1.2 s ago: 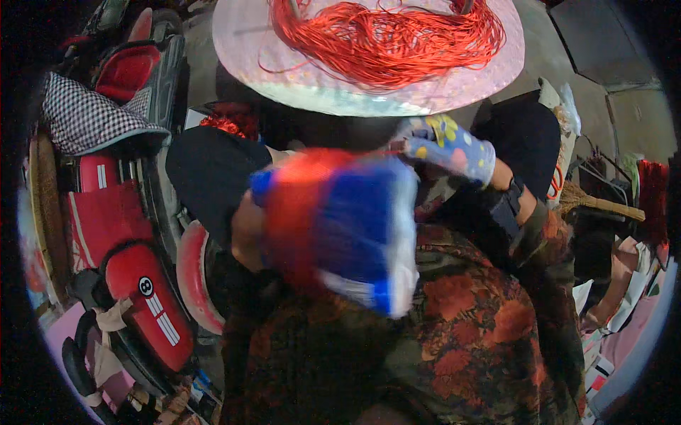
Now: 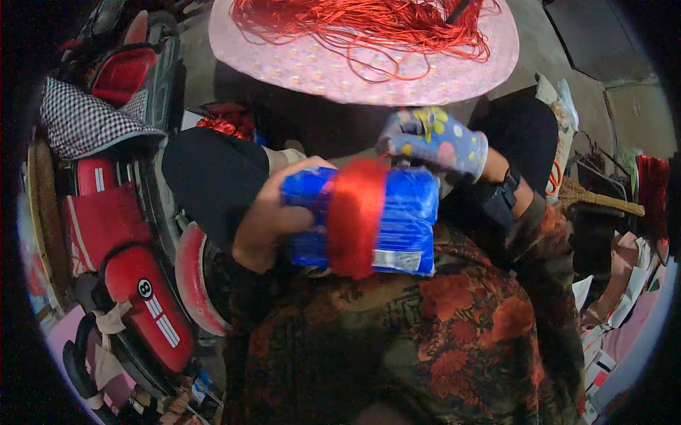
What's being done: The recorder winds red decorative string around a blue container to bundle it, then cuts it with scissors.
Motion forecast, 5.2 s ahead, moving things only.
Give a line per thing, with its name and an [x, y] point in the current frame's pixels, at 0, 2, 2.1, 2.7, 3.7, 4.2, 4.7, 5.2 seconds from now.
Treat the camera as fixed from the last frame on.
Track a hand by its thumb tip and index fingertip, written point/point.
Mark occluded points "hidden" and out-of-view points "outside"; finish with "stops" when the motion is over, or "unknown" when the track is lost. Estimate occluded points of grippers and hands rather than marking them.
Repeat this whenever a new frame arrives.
blue plastic-wrapped container: [360, 220] [301, 136] [297, 126] [303, 130] [367, 212] [344, 162] [288, 124] [320, 261]
wound bundle of red string: [355, 218] [271, 164] [279, 144] [280, 151] [374, 209] [356, 152] [278, 134] [272, 218]
left hand: [304, 198]/[326, 167] [239, 156]/[277, 131] [230, 144]/[267, 120] [230, 156]/[263, 131] [345, 212]/[346, 184] [328, 163]/[323, 149] [247, 148]/[269, 113] [265, 186]/[303, 141]
right hand: [391, 157]/[389, 152] [393, 172]/[392, 163] [393, 189]/[396, 179] [395, 175]/[392, 174] [383, 135]/[383, 130] [398, 195]/[402, 183] [393, 198]/[392, 191] [395, 143]/[388, 137]

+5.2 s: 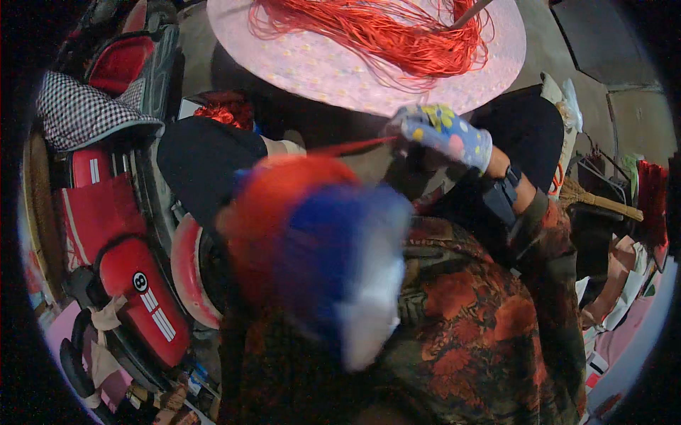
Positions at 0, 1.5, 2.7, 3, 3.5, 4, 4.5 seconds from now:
blue plastic-wrapped container: [325, 260] [315, 124] [314, 122] [344, 153] [309, 116] [300, 117] [357, 194]
wound bundle of red string: [271, 212] [318, 121] [306, 129] [358, 145] [308, 114] [292, 122] [351, 192]
left hand: [266, 180]/[308, 131] [275, 136]/[283, 115] [270, 144]/[283, 127] [323, 150]/[323, 137] [272, 135]/[285, 114] [273, 138]/[285, 117] [300, 181]/[328, 152]
right hand: [401, 136]/[393, 129] [402, 198]/[404, 184] [402, 181]/[397, 181] [405, 192]/[410, 176] [405, 214]/[399, 208] [398, 179]/[397, 175] [393, 140]/[388, 138]

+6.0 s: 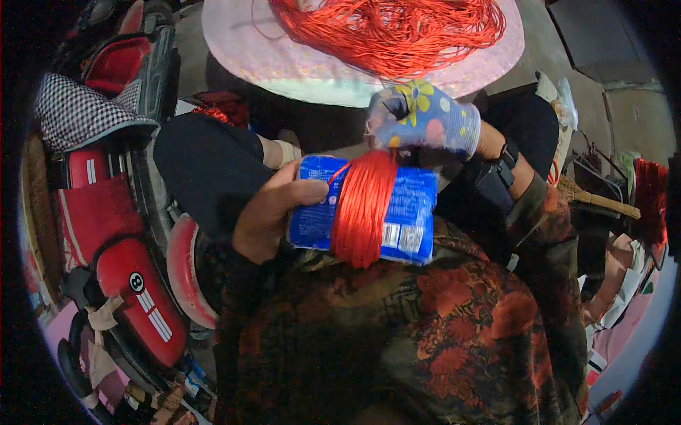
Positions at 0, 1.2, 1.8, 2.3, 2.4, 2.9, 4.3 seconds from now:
blue plastic-wrapped container: [362, 209] [384, 225] [382, 238] [382, 248] [381, 250] [379, 252] [381, 236]
wound bundle of red string: [363, 208] [390, 205] [384, 214] [382, 206] [379, 201] [377, 201] [376, 150]
left hand: [328, 184]/[347, 169] [353, 225]/[360, 149] [352, 238]/[354, 165] [350, 233]/[360, 159] [348, 230]/[358, 158] [348, 224]/[355, 144] [339, 163]/[362, 140]
right hand: [376, 153]/[377, 142] [424, 233]/[418, 145] [419, 260]/[401, 164] [407, 240]/[395, 166] [406, 236]/[392, 164] [404, 240]/[389, 157] [406, 151]/[378, 123]

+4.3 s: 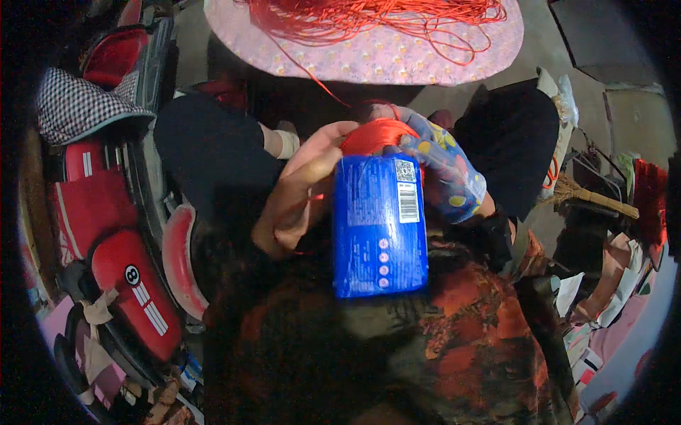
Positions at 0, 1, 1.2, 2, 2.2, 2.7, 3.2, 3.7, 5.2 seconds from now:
blue plastic-wrapped container: [380, 226] [270, 263] [296, 244] stops
wound bundle of red string: [378, 138] [443, 110] [381, 175] [370, 164] [365, 159] [346, 135] [370, 136] [361, 134] [354, 116]
left hand: [340, 150]/[363, 129] [268, 262]/[290, 213] [344, 198]/[365, 112] [360, 172]/[365, 102] [358, 169]/[362, 102] [393, 156]/[376, 66] [382, 162]/[383, 145] [387, 146]/[381, 145] [401, 128]/[396, 112]
right hand: [409, 139]/[381, 111] [444, 132]/[434, 80] [390, 188]/[363, 161] [392, 163]/[395, 139] [399, 161]/[400, 138] [353, 152]/[356, 133] [388, 148]/[393, 131] [543, 131]/[545, 124] [439, 114]/[439, 102]

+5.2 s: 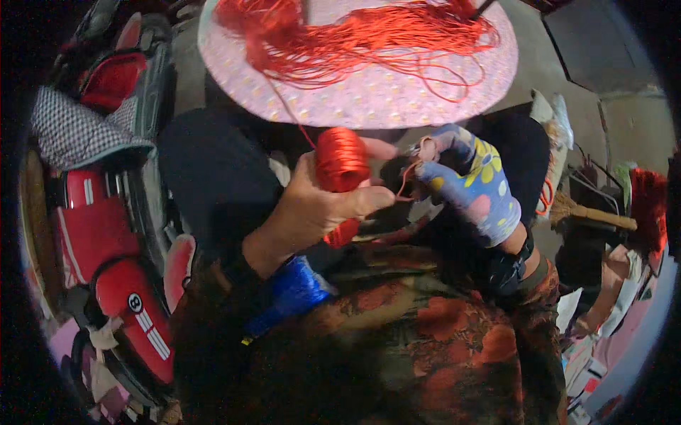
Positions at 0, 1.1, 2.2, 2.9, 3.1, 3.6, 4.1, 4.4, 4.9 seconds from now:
wound bundle of red string: [342, 175] [354, 191] [341, 170] [345, 167] [337, 162] [331, 159] [351, 171] [361, 207] [357, 170]
thin rubber band: [405, 183] [371, 208] [376, 177] [341, 165] [353, 161] [363, 158] [347, 171] [353, 166] [365, 157]
left hand: [387, 188]/[383, 168] [381, 205]/[377, 191] [373, 181]/[369, 175] [369, 183]/[365, 165] [369, 172]/[362, 162] [355, 150]/[351, 159] [378, 188]/[377, 182] [378, 213]/[368, 197] [377, 170]/[374, 152]
right hand: [426, 168]/[427, 155] [377, 218]/[361, 149] [390, 195]/[393, 185] [385, 201]/[362, 180] [387, 191]/[381, 163] [396, 172]/[394, 164] [399, 156]/[395, 151] [383, 197]/[375, 185] [392, 221]/[393, 141]

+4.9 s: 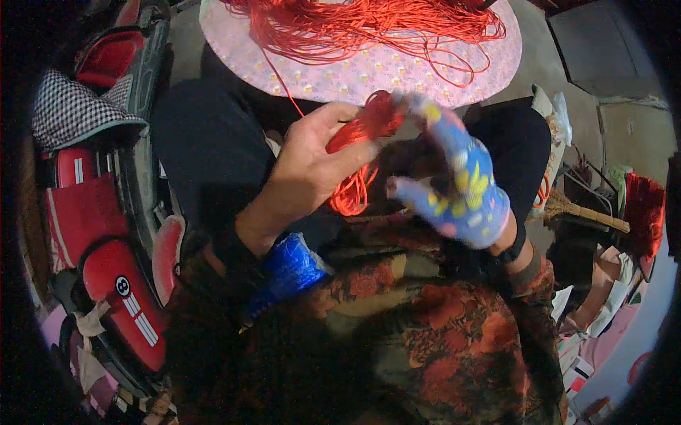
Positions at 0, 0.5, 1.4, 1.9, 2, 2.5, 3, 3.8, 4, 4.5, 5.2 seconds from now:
wound bundle of red string: [359, 143] [377, 171] [349, 162] [313, 160] [300, 157] [236, 176] [217, 166] [254, 160] [274, 170] [301, 181] [313, 177]
orange-handled scissors: [541, 193] [541, 193] [535, 183] [540, 200] [556, 190] [430, 179] [340, 166] [368, 163] [396, 158] [417, 174] [573, 149]
thin rubber band: [367, 131] [389, 164] hidden hidden hidden hidden hidden hidden hidden hidden hidden
left hand: [381, 144]/[376, 127] [387, 189]/[382, 120] [351, 144]/[355, 129] [323, 138]/[329, 127] [294, 123]/[318, 120] [202, 151]/[216, 168] [185, 133]/[198, 157] [274, 144]/[290, 104] [309, 165]/[297, 167] [331, 171]/[312, 176] [346, 175]/[328, 179]
right hand: [395, 197]/[401, 112] [416, 130]/[401, 101] [535, 181]/[536, 174] [537, 193]/[545, 189] [550, 185]/[555, 181] [436, 193]/[417, 177] [377, 224]/[340, 177] [381, 197]/[349, 194] [413, 187]/[373, 203] [419, 210]/[390, 224] [556, 148]/[563, 148]

